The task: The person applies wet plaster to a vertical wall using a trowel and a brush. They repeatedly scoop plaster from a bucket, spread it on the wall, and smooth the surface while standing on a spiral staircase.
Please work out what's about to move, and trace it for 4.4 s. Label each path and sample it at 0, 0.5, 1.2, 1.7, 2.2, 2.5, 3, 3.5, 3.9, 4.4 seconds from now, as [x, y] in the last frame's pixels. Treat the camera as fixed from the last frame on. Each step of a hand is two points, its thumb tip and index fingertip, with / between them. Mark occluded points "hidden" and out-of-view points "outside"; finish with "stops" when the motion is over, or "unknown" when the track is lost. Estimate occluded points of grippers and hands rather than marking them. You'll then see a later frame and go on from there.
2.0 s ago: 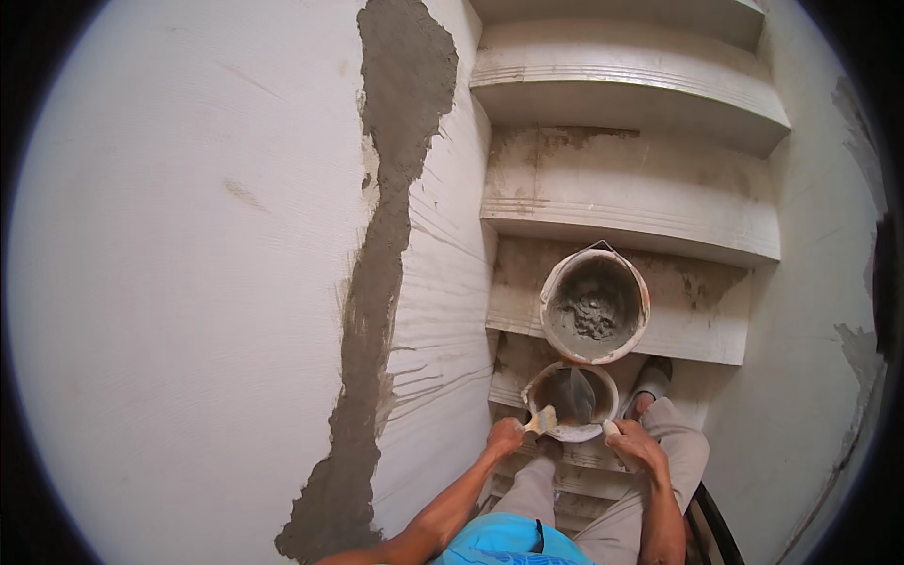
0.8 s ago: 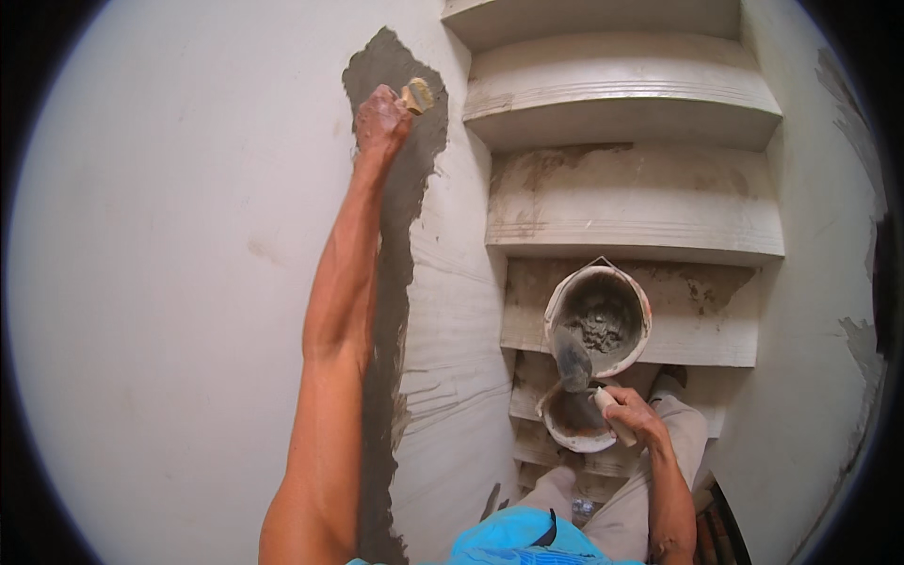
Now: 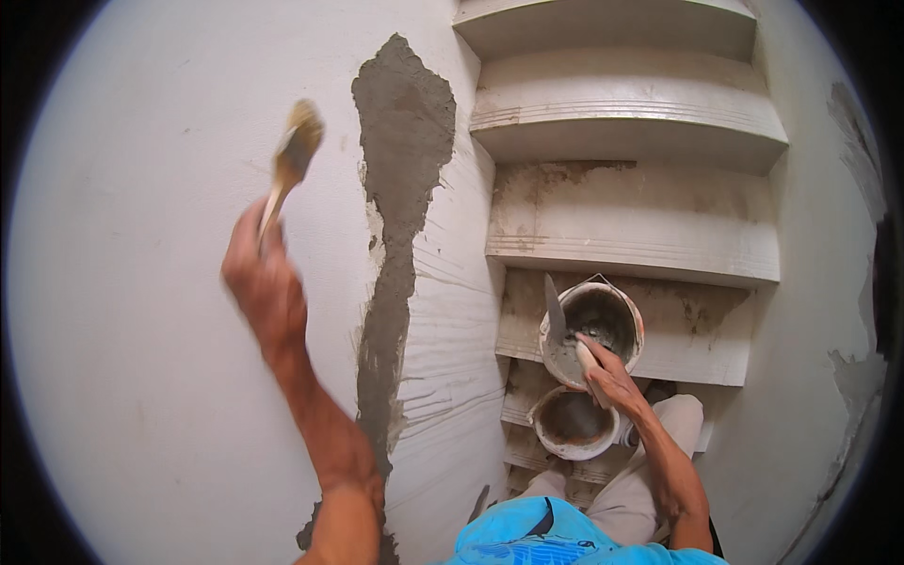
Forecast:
wide paintbrush with wooden handle: [291, 162] [136, 388] [114, 381] [111, 387] [110, 382] [112, 391] [111, 388] [110, 393] [108, 397] [105, 405]
metal plastering trowel: [558, 322] [444, 146] [424, 120] [416, 120] [416, 130] [417, 179] [415, 171] [431, 180] [434, 130] [407, 142]
left hand: [269, 220]/[267, 196] [142, 446]/[124, 422] [139, 434]/[121, 420] [139, 438]/[117, 425] [135, 433]/[116, 424] [137, 443]/[118, 429] [136, 441]/[119, 425] [141, 444]/[120, 434] [135, 443]/[116, 431] [134, 449]/[108, 438]
right hand: [590, 370]/[580, 332] [468, 186]/[471, 159] [459, 167]/[451, 130] [456, 170]/[445, 131] [456, 177]/[445, 140] [460, 227]/[449, 183] [457, 227]/[444, 180] [472, 236]/[466, 193] [461, 181]/[457, 145] [446, 191]/[436, 152]

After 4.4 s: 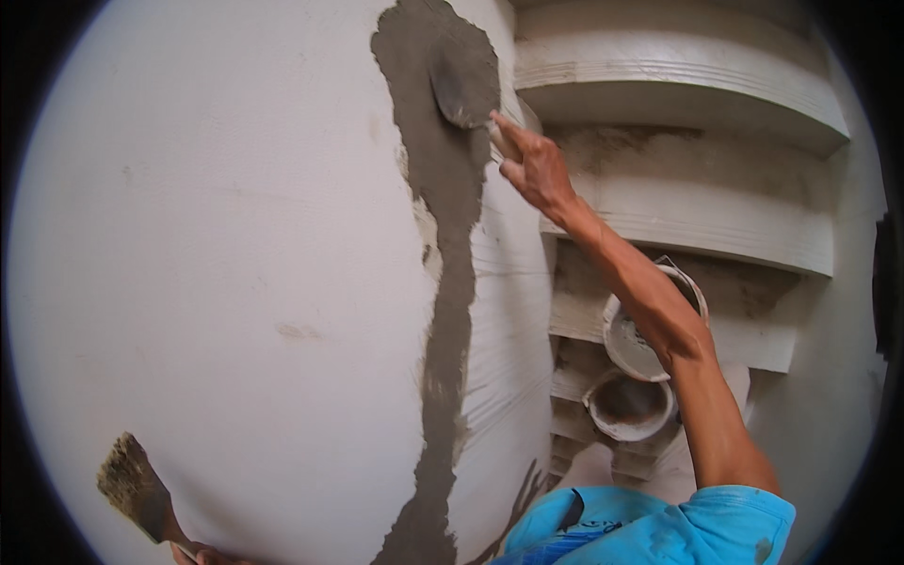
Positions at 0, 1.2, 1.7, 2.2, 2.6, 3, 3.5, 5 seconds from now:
wide paintbrush with wooden handle: [150, 508] [606, 425] [631, 408] [640, 450] [635, 451] [745, 269] [774, 116] [698, 191]
metal plastering trowel: [458, 102] [726, 309] [738, 342] [752, 341] [766, 338] [798, 324] [812, 350] [820, 257]
white and orange bucket of water: [630, 404] [630, 404] [636, 403] [619, 437] [627, 496] [748, 418] [785, 214] [739, 193]
left hand: [199, 552]/[165, 537] [584, 427]/[582, 422] [611, 410]/[609, 408] [610, 460]/[610, 457] [587, 487]/[591, 486] [691, 341]/[687, 338] [763, 139]/[751, 154] [687, 200]/[682, 201]
right hand: [512, 162]/[497, 114] [698, 368]/[704, 343] [704, 397]/[713, 376] [714, 393]/[724, 372] [728, 389]/[738, 370] [755, 382]/[765, 358] [784, 413]/[790, 388] [802, 345]/[803, 308]

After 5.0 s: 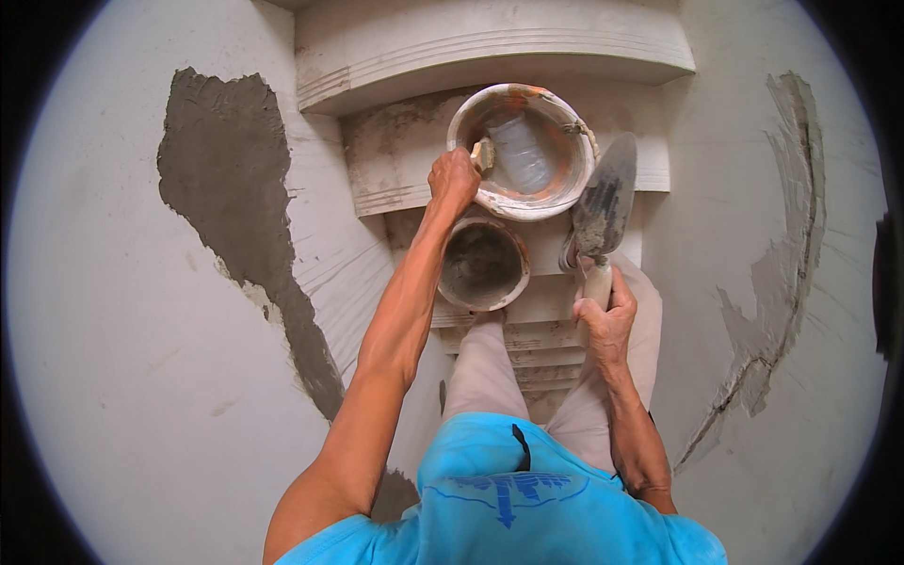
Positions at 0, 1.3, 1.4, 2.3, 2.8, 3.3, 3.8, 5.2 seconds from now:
wide paintbrush with wooden handle: [480, 155] [196, 116] [165, 130] [137, 529] [140, 519] [131, 506] [130, 503] [134, 473]
metal plastering trowel: [602, 218] [474, 189] [456, 189] [250, 174] [204, 191] [217, 173] [230, 181] [258, 261]
left hand: [469, 168]/[466, 168] [195, 149]/[192, 146] [168, 172]/[164, 163] [184, 564]/[160, 553] [183, 537]/[165, 556] [173, 545]/[155, 537] [171, 542]/[153, 533] [174, 535]/[162, 515]
right hand: [579, 302]/[583, 265] [501, 272]/[499, 239] [488, 263]/[484, 230] [302, 221]/[283, 179] [268, 230]/[245, 186] [280, 215]/[257, 173] [290, 214]/[267, 173] [328, 291]/[300, 253]

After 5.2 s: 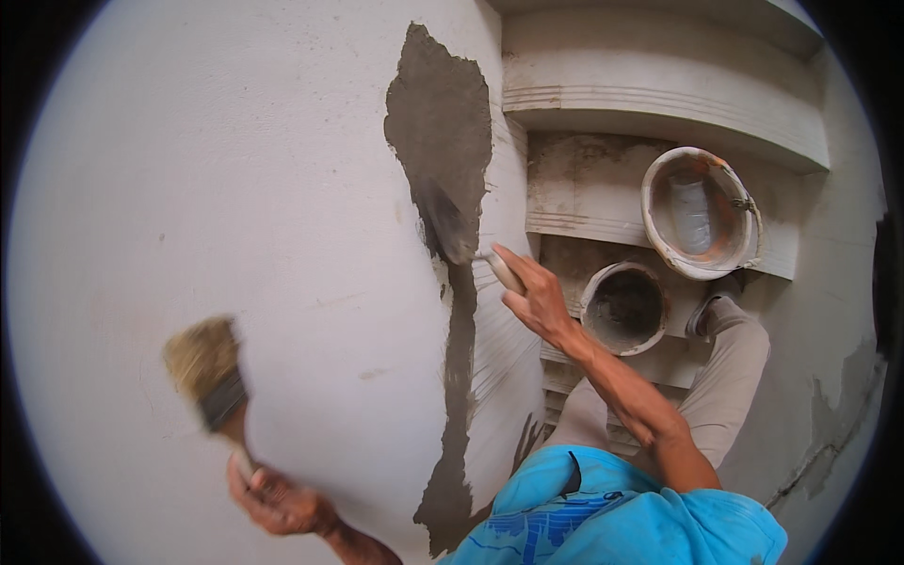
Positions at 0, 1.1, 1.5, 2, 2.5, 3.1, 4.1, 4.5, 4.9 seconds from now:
wide paintbrush with wooden handle: [222, 400] [443, 1] [450, 90] [470, 111] [661, 203] [669, 215] [451, 68] [455, 99] [185, 410]
metal plastering trowel: [452, 236] [571, 248] [575, 245] [574, 243] [744, 166] [756, 200] [736, 194] [647, 212] [498, 132]
left hand: [246, 482]/[234, 454] [428, 13]/[426, 9] [442, 121]/[447, 109] [453, 132]/[456, 125] [650, 203]/[638, 205] [663, 229]/[657, 227] [443, 81]/[433, 84] [439, 134]/[433, 130] [251, 482]/[210, 451]
right hand: [514, 289]/[501, 243] [592, 311]/[597, 273] [595, 309]/[600, 271] [601, 311]/[605, 268] [725, 259]/[740, 216] [738, 284]/[753, 238] [727, 279]/[736, 234] [657, 266]/[660, 223] [522, 186]/[522, 149]

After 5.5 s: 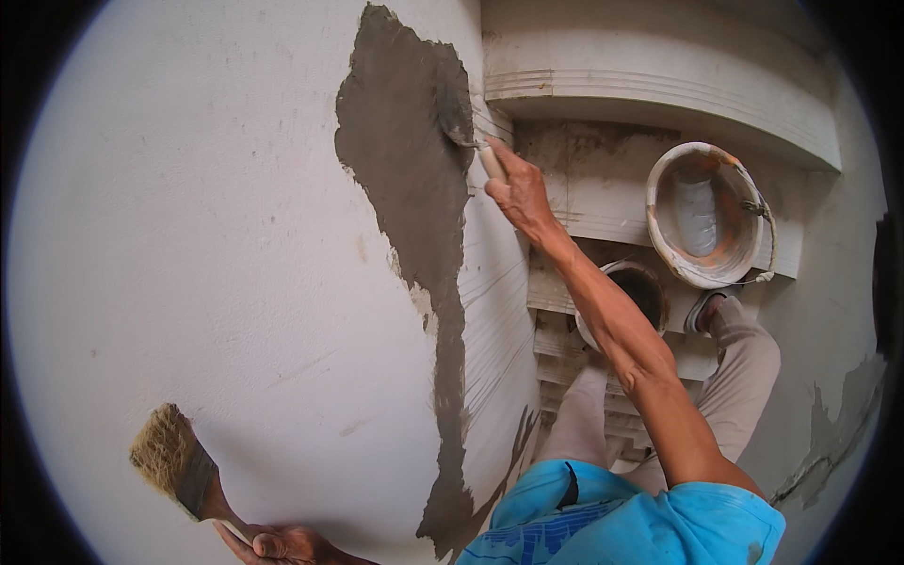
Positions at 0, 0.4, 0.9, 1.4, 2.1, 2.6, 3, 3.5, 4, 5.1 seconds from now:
wide paintbrush with wooden handle: [195, 483] [200, 473] [212, 467] [213, 459] [211, 451] [212, 448] [211, 453] [209, 461] [381, 36] [382, 9]
metal plastering trowel: [456, 120] [458, 141] [433, 119] [414, 137] [392, 129] [378, 142] [428, 77] [439, 90] [542, 211] [535, 223]
left hand: [258, 545]/[210, 522] [254, 546]/[213, 522] [253, 543]/[221, 519] [254, 541]/[221, 515] [256, 531]/[222, 507] [255, 529]/[223, 506] [254, 531]/[223, 507] [248, 536]/[214, 513] [322, 37]/[323, 48] outside
right hand: [496, 190]/[491, 142] [496, 207]/[490, 157] [477, 187]/[469, 130] [477, 210]/[461, 151] [468, 202]/[449, 137] [463, 219]/[441, 155] [479, 148]/[473, 93] [492, 167]/[485, 112] [560, 288]/[565, 239] [563, 298]/[563, 250]

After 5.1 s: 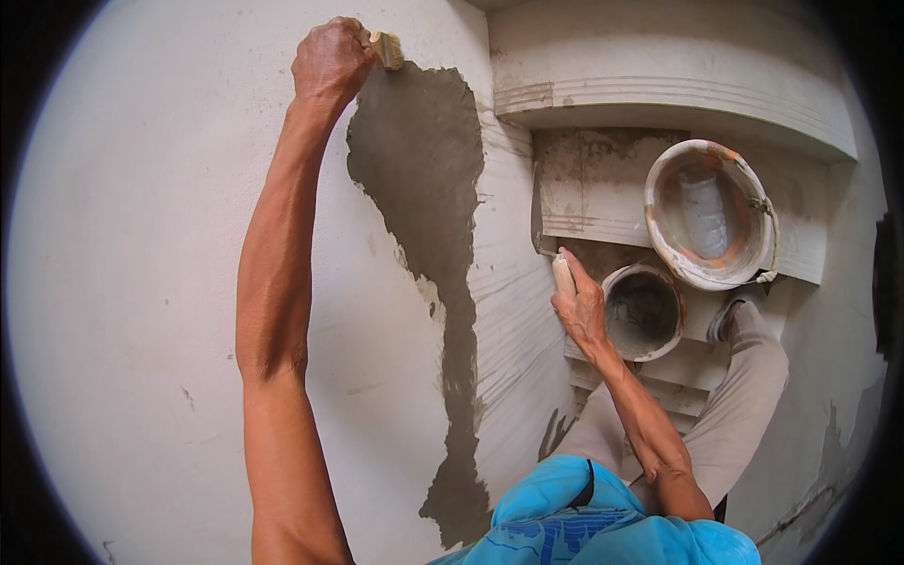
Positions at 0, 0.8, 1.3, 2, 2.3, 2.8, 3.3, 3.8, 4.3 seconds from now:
wide paintbrush with wooden handle: [381, 49] [234, 398] [242, 397] [245, 400] [240, 396] stops
metal plastering trowel: [538, 226] [426, 107] [429, 97] [420, 154] [418, 108] [417, 114] [431, 141] [403, 172] [404, 145]
left hand: [362, 38]/[357, 40] [251, 482]/[227, 454] [252, 476]/[234, 451] [254, 476]/[236, 451] [253, 471]/[235, 449] [253, 470]/[234, 447] [252, 470]/[233, 445] [251, 469]/[238, 447] [251, 475]/[232, 452]
right hand: [563, 295]/[566, 251] [473, 160]/[463, 118] [479, 152]/[467, 105] [482, 210]/[461, 161] [483, 163]/[461, 115] [477, 171]/[459, 124] [473, 199]/[467, 152] [472, 234]/[450, 183] [477, 196]/[447, 152]

